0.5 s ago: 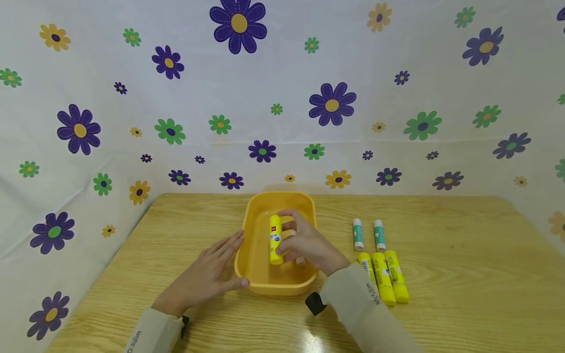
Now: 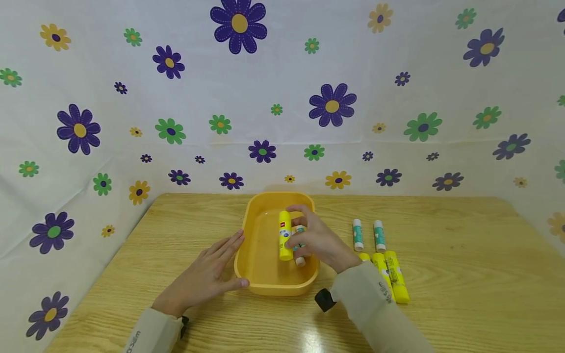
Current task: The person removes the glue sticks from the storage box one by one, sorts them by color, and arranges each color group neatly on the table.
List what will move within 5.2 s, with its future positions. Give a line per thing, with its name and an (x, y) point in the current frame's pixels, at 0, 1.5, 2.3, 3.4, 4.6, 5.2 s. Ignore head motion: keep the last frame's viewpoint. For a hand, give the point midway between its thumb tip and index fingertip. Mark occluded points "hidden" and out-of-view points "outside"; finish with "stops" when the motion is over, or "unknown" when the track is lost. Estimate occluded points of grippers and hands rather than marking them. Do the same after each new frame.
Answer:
large yellow glue stick: (285, 236) (336, 231) (361, 232) (398, 242) (415, 276) (413, 278)
right hand: (287, 224) (334, 215) (358, 217) (393, 227) (406, 257) (411, 241)

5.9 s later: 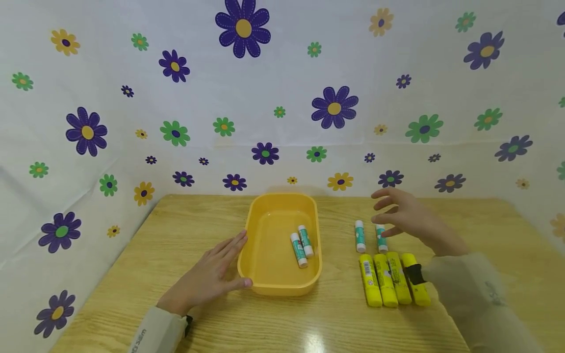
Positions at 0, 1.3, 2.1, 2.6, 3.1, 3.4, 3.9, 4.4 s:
small teal and white glue stick: (298, 250) (298, 250) (298, 250) (299, 250) (279, 270) (267, 278) (270, 282) (271, 277)
right hand: (369, 207) (295, 218) (289, 227) (286, 228) (271, 248) (264, 256) (264, 269) (266, 270)

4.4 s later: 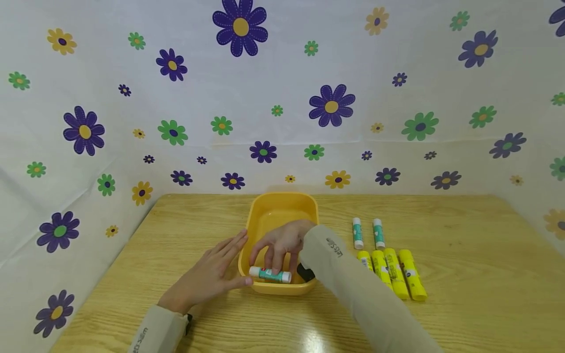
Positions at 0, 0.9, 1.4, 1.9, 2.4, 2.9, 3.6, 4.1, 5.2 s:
small teal and white glue stick: (270, 275) (287, 240) (298, 234) (310, 227) (327, 224) (348, 222) (377, 221) (389, 225) (377, 233)
right hand: (265, 267) (282, 231) (292, 226) (304, 219) (320, 216) (341, 213) (371, 214) (384, 217) (392, 224)

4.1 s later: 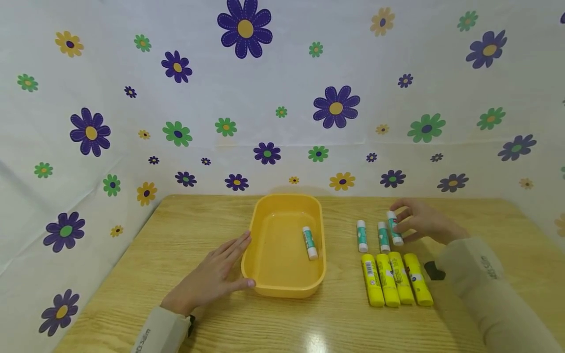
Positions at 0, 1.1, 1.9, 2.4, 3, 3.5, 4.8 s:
small teal and white glue stick: (395, 228) (380, 236) stops
small teal and white glue stick: (310, 242) (310, 242) (310, 242) (310, 242) (310, 242) (310, 242) (295, 247)
right hand: (389, 220) (397, 227) (375, 198) (348, 192) (316, 199) (301, 204) (287, 224)

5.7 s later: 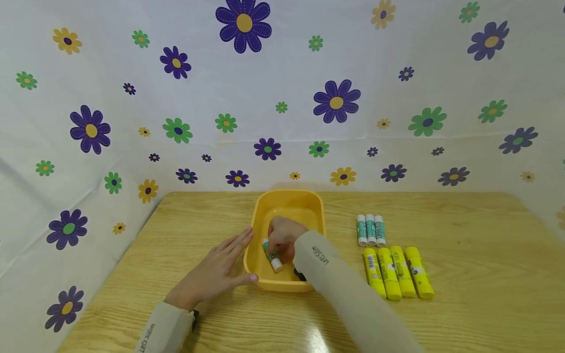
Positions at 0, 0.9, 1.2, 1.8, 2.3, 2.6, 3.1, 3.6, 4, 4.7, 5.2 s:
small teal and white glue stick: (272, 255) (281, 234) (284, 229) (292, 221) (305, 215) (311, 214) (330, 209) (348, 210) (364, 209) (384, 215) (394, 225)
right hand: (271, 245) (276, 224) (279, 218) (287, 210) (299, 204) (306, 203) (325, 198) (343, 198) (358, 198) (378, 206) (389, 214)

